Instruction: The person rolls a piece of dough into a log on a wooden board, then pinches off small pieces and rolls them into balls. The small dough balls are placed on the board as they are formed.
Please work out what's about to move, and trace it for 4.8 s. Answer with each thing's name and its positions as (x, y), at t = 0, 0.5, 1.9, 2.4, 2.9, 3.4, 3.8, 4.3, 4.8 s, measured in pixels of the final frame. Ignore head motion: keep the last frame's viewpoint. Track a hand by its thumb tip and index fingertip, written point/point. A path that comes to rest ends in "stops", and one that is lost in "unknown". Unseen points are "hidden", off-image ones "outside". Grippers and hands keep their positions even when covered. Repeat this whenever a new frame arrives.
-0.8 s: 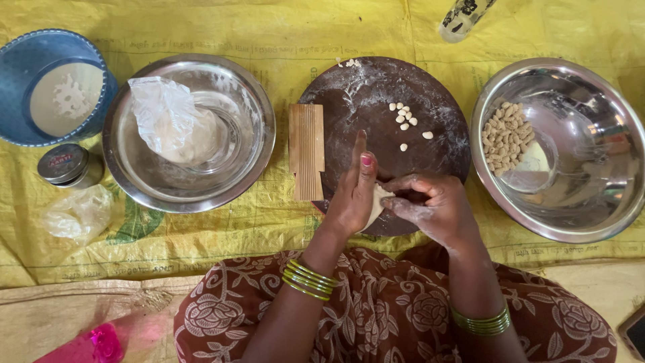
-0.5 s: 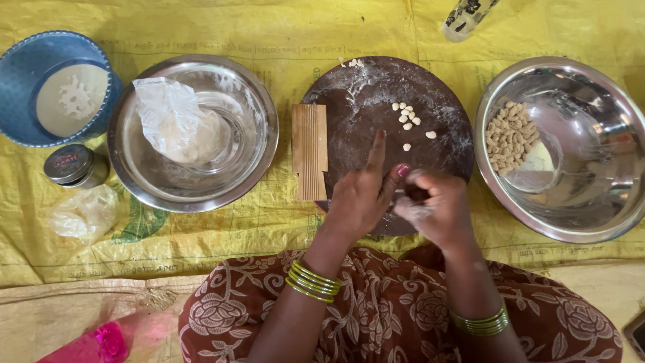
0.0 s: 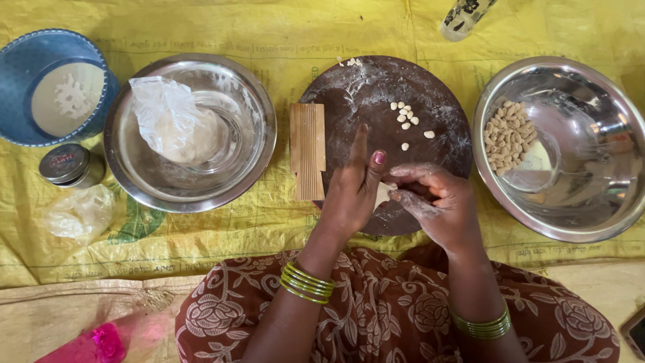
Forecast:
pale dough log: (381, 197) (378, 199) (375, 211) stops
small dough ball: hidden hidden (447, 161) (468, 152) (458, 152) (458, 160) (445, 154) (447, 164) (441, 156)
left hand: (382, 146)/(356, 118) (372, 151)/(343, 122) (376, 164)/(382, 127) (380, 165)/(384, 129) (380, 166)/(385, 134) (378, 166)/(389, 139) (378, 166)/(381, 128) stops
right hand: (395, 190)/(394, 179) (382, 202)/(382, 184) (458, 166)/(445, 157) (472, 152)/(471, 144) (469, 156)/(468, 145) (470, 156)/(456, 157) (468, 157)/(449, 148) (452, 165)/(458, 158) (452, 160)/(447, 147)

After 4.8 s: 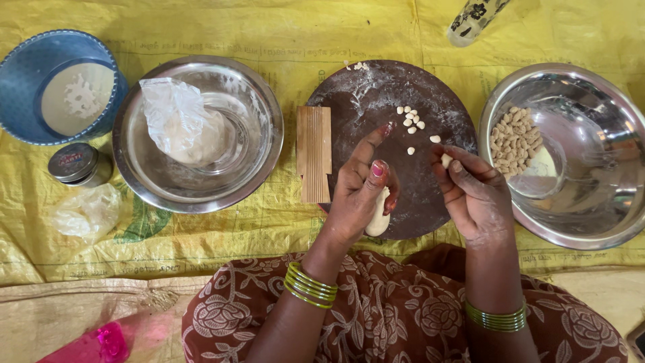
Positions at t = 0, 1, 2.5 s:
pale dough log: (379, 214) (378, 212) (370, 204)
small dough ball: (446, 160) (451, 156) (421, 155)
left hand: (382, 166)/(386, 129) (380, 164)/(385, 129) (349, 139)/(371, 139)

